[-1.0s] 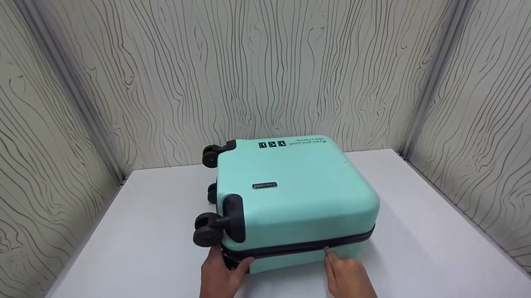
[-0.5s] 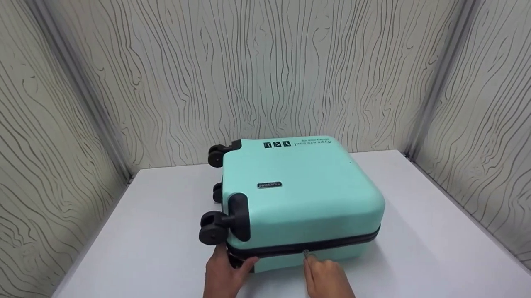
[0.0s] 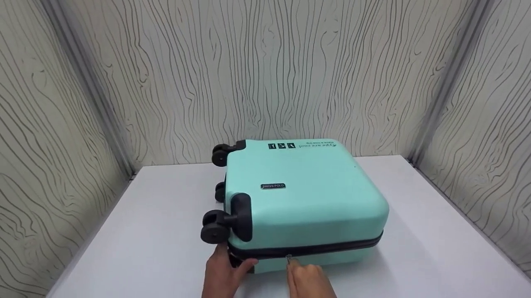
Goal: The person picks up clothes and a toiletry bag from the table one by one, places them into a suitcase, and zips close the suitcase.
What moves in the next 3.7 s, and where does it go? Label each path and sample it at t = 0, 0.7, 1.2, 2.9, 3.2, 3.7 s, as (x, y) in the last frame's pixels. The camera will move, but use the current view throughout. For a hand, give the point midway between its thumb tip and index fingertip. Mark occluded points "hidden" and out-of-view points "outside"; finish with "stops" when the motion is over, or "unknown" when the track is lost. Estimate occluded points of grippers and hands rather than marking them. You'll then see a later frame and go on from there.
left hand: (251, 249) (246, 253) (246, 256) (249, 237) (236, 200) (228, 229)
right hand: (293, 281) (253, 283) (242, 282) (388, 198) (369, 226) (367, 208)

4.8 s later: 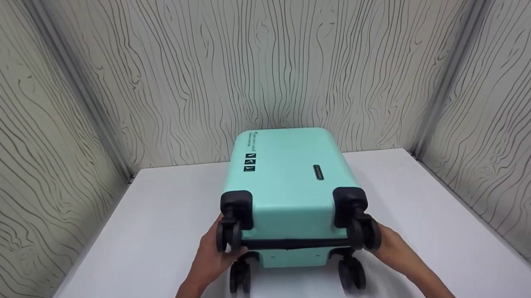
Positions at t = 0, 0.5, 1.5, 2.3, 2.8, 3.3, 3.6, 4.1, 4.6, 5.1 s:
left hand: (245, 232) (245, 233) (248, 231) (251, 228) (251, 230) (255, 232) (257, 233) (247, 238) stops

